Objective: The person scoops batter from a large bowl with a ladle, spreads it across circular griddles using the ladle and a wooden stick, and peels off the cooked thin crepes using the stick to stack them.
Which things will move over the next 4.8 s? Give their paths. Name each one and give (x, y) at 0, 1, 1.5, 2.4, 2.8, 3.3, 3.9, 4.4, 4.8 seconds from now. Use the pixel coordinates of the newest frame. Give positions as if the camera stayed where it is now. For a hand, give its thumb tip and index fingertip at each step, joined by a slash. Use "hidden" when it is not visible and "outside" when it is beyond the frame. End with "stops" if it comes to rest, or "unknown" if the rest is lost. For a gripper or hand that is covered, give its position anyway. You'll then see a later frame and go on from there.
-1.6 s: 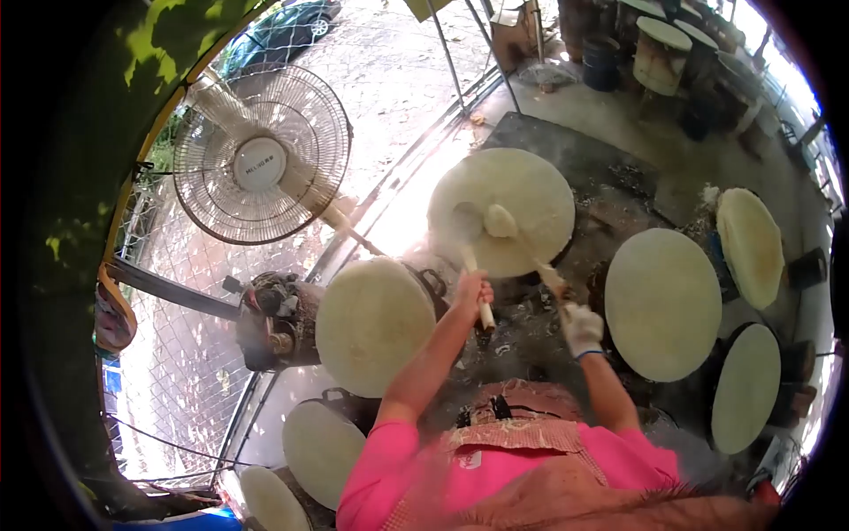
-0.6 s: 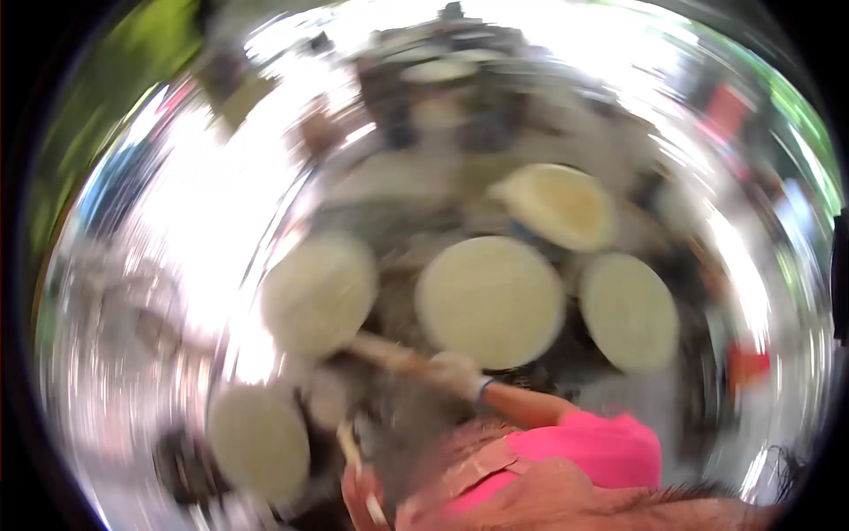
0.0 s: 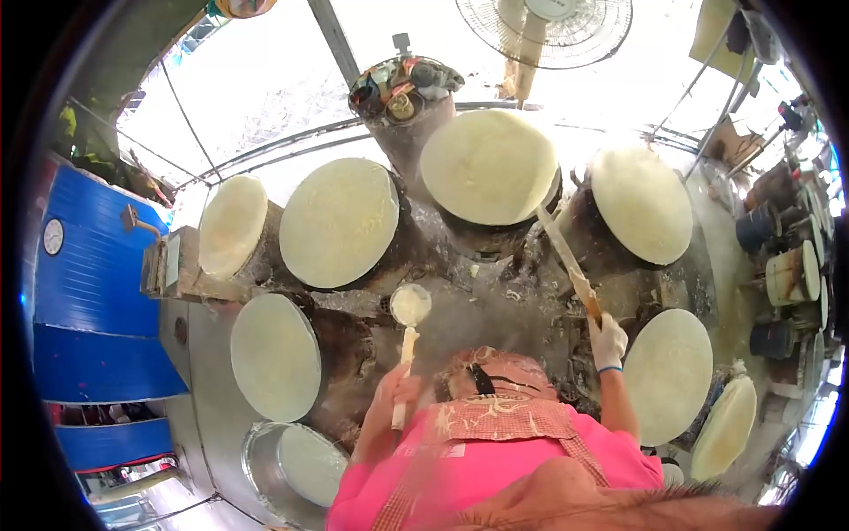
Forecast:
metal ladle with wooden handle: (406, 350) (425, 374) (383, 453) (308, 453) (301, 466) (331, 512) (333, 500) outside outside
long flat wooden stick: (570, 265) (447, 132) (281, 144) (242, 165) (225, 175) (291, 477) (329, 478) (217, 520) (297, 479)
thin round crepe: (488, 166) (473, 141) (373, 85) (227, 231) stops
left hand: (404, 365)/(400, 378) (430, 392)/(437, 403) (388, 460)/(400, 466) (321, 463)/(314, 451) (310, 474)/(310, 471) (338, 510)/(336, 507) (331, 500)/(332, 496) outside outside
right hand: (594, 318)/(602, 320) (513, 108)/(507, 104) (318, 68)/(322, 65) (245, 196)/(247, 198) (241, 197)/(251, 185) (275, 454)/(274, 445) (335, 469)/(334, 457) (258, 504)/(249, 493) (346, 477)/(348, 466)

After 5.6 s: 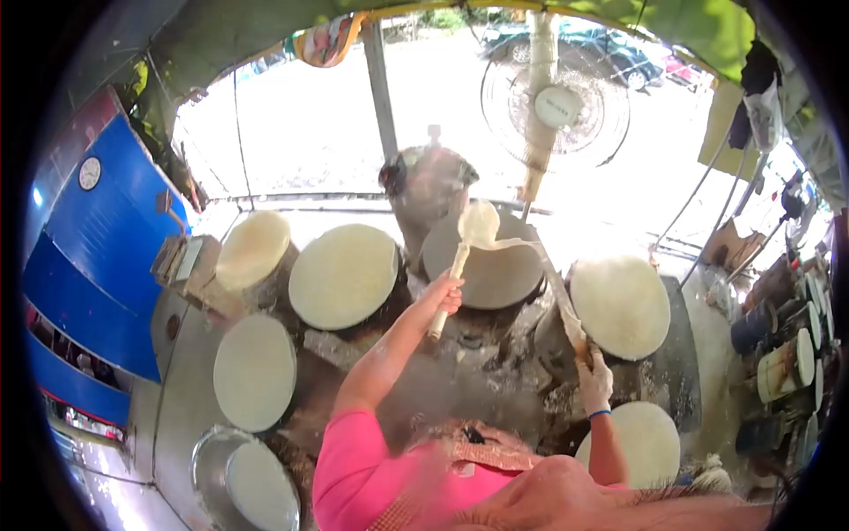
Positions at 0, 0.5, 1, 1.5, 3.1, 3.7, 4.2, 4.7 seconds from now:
metal ladle with wooden handle: (459, 264) (464, 238) (411, 279) (402, 287) (387, 352) (385, 374) (352, 381) (331, 389)
long flat wooden stick: (561, 299) (521, 258) (532, 247) (471, 236) (483, 267) (476, 227) (516, 303) (470, 300)
left hand: (461, 283)/(462, 275) (455, 246)/(460, 230) (397, 301)/(404, 279) (390, 315)/(394, 295) (389, 378)/(394, 380) (386, 397)/(388, 400) (351, 396)/(353, 396) (318, 422)/(317, 428)
right hand: (580, 359)/(586, 349) (534, 293)/(536, 291) (520, 283)/(521, 284) (493, 281)/(493, 280) (534, 278)/(528, 274) (523, 246)/(524, 248) (532, 367)/(531, 363) (468, 342)/(473, 343)

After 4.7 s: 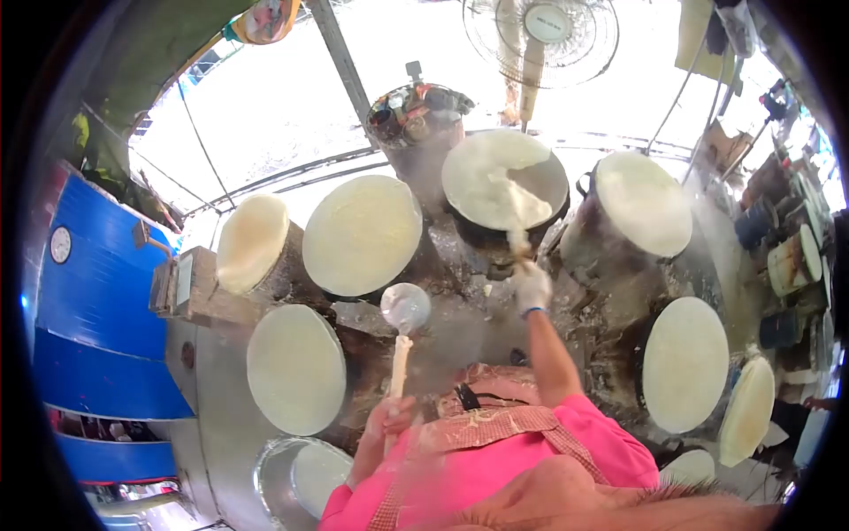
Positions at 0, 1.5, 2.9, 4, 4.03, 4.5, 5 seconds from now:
metal ladle with wooden handle: (401, 358) (465, 313) (465, 205) (449, 347) (447, 349) (398, 417) (389, 516)
long flat wooden stick: (515, 223) (552, 144) (574, 204) (490, 222) (486, 226) (485, 283) (343, 321)
left hand: (397, 400)/(398, 407) (457, 348)/(452, 358) (477, 211)/(470, 211) (452, 352)/(455, 365) (451, 353)/(454, 366) (407, 429)/(415, 424) (390, 516)/(396, 518)
right hand: (525, 267)/(528, 267) (572, 183)/(572, 183) (583, 237)/(587, 241) (543, 249)/(541, 244) (545, 250)/(539, 245) (544, 298)/(546, 287) (394, 356)/(403, 349)

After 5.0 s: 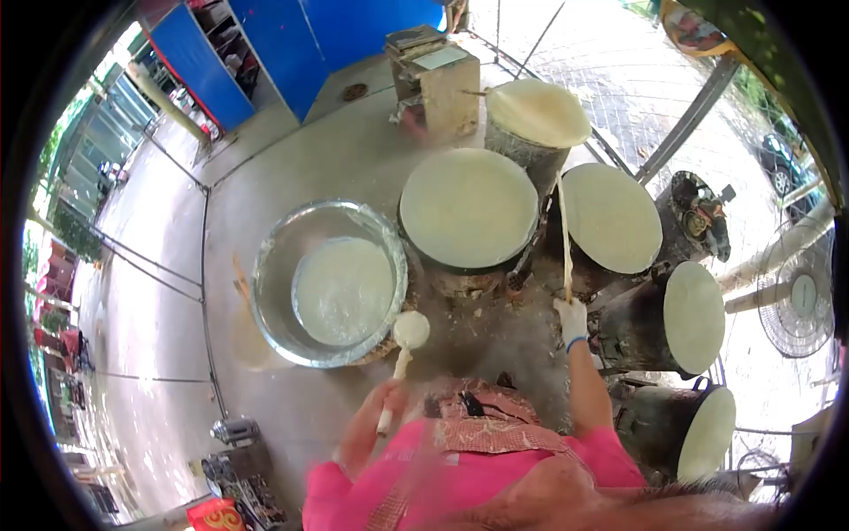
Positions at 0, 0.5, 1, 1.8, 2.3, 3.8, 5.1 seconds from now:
metal ladle with wooden handle: (399, 372) (399, 370) (354, 371) (383, 312) (399, 290) (332, 322) (428, 274)
long flat wooden stick: (565, 242) (536, 151) (504, 113) outside (496, 125) (369, 308) (509, 303)
thin round crepe: (468, 207) (468, 207) (463, 197) (548, 88) (539, 112) stops
left hand: (398, 373)/(401, 380) (399, 381)/(401, 395) (352, 381)/(353, 396) (381, 321)/(383, 333) (401, 295)/(400, 303) (334, 325)/(334, 328) (418, 269)/(427, 272)
right hand: (558, 301)/(562, 305) (535, 197)/(538, 198) (522, 174)/(529, 177) (562, 34)/(565, 34) (545, 127)/(545, 123) (400, 316)/(413, 309) (553, 350)/(561, 348)

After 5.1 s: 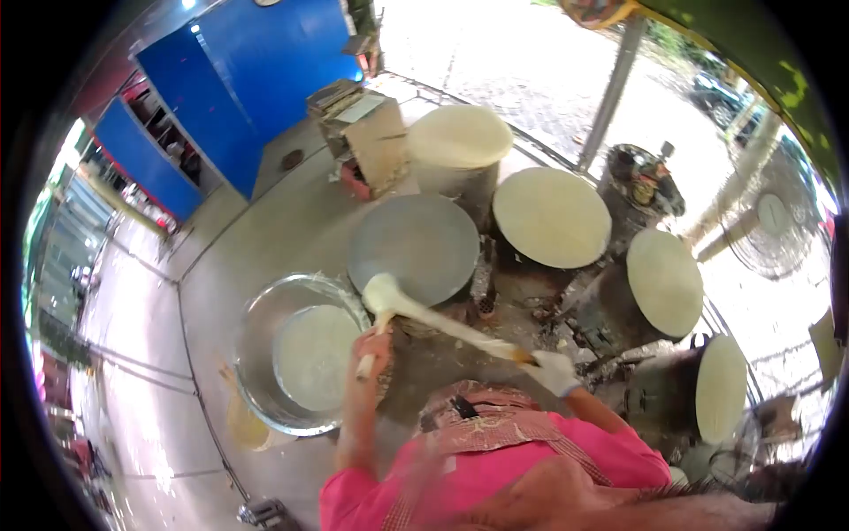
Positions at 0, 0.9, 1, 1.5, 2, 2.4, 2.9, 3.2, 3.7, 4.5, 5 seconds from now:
metal ladle with wooden handle: (377, 328) (360, 206) (351, 211) (340, 336) (348, 336) (350, 330) (347, 346) (352, 382) (353, 401) (320, 421) (307, 444)
long flat wooden stick: (464, 333) (450, 232) (443, 235) (421, 244) (428, 240) (425, 241) (423, 248) (412, 259) (420, 268) (440, 302) (403, 314)
left hand: (367, 325)/(374, 327) (369, 236)/(359, 213) (358, 247)/(349, 224) (344, 367)/(336, 343) (351, 369)/(343, 348) (358, 362)/(342, 346) (361, 371)/(346, 360) (373, 397)/(352, 389) (379, 420)/(355, 410) (337, 448)/(321, 431) (315, 470)/(316, 463)
right hand: (520, 365)/(529, 361) (468, 271)/(474, 266) (452, 261)/(455, 259) (439, 268)/(442, 267) (456, 256)/(455, 257) (456, 246)/(456, 249) (459, 245)/(456, 245) (457, 249)/(460, 250) (468, 244)/(466, 246) (478, 354)/(479, 351) (427, 349)/(432, 343)

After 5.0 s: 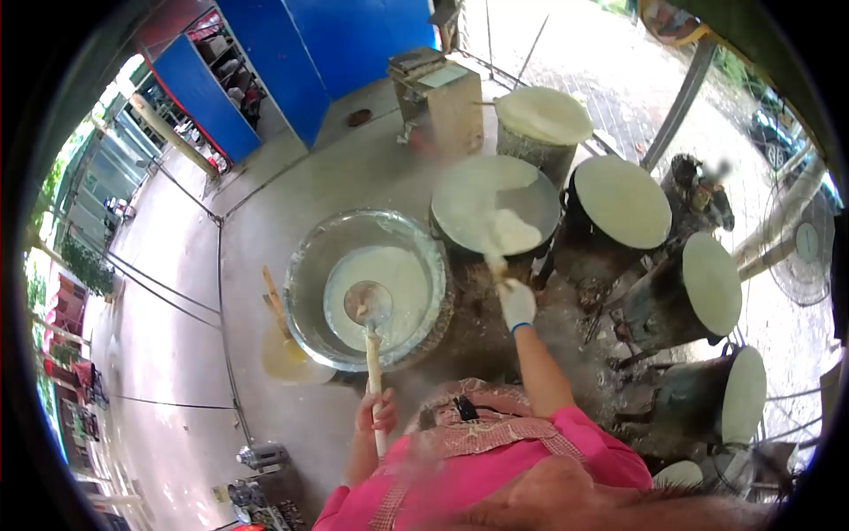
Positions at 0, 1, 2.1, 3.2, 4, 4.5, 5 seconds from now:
metal ladle with wooden handle: (373, 365) (444, 330) (421, 328) (473, 244) (586, 363) (643, 410) (654, 344)
long flat wooden stick: (492, 252) (557, 207) (518, 226) (515, 246) (660, 410) outside (694, 395)
left hand: (375, 395)/(377, 388) (434, 349)/(437, 361) (417, 357)/(416, 368) (480, 255)/(474, 257) (569, 359)/(558, 362) (644, 410)/(642, 422) (659, 351)/(656, 357)
right hand: (510, 289)/(514, 286) (569, 241)/(570, 248) (540, 254)/(540, 256) (539, 288)/(545, 288) (625, 452)/(622, 457) (596, 530)/outside (660, 427)/(657, 435)

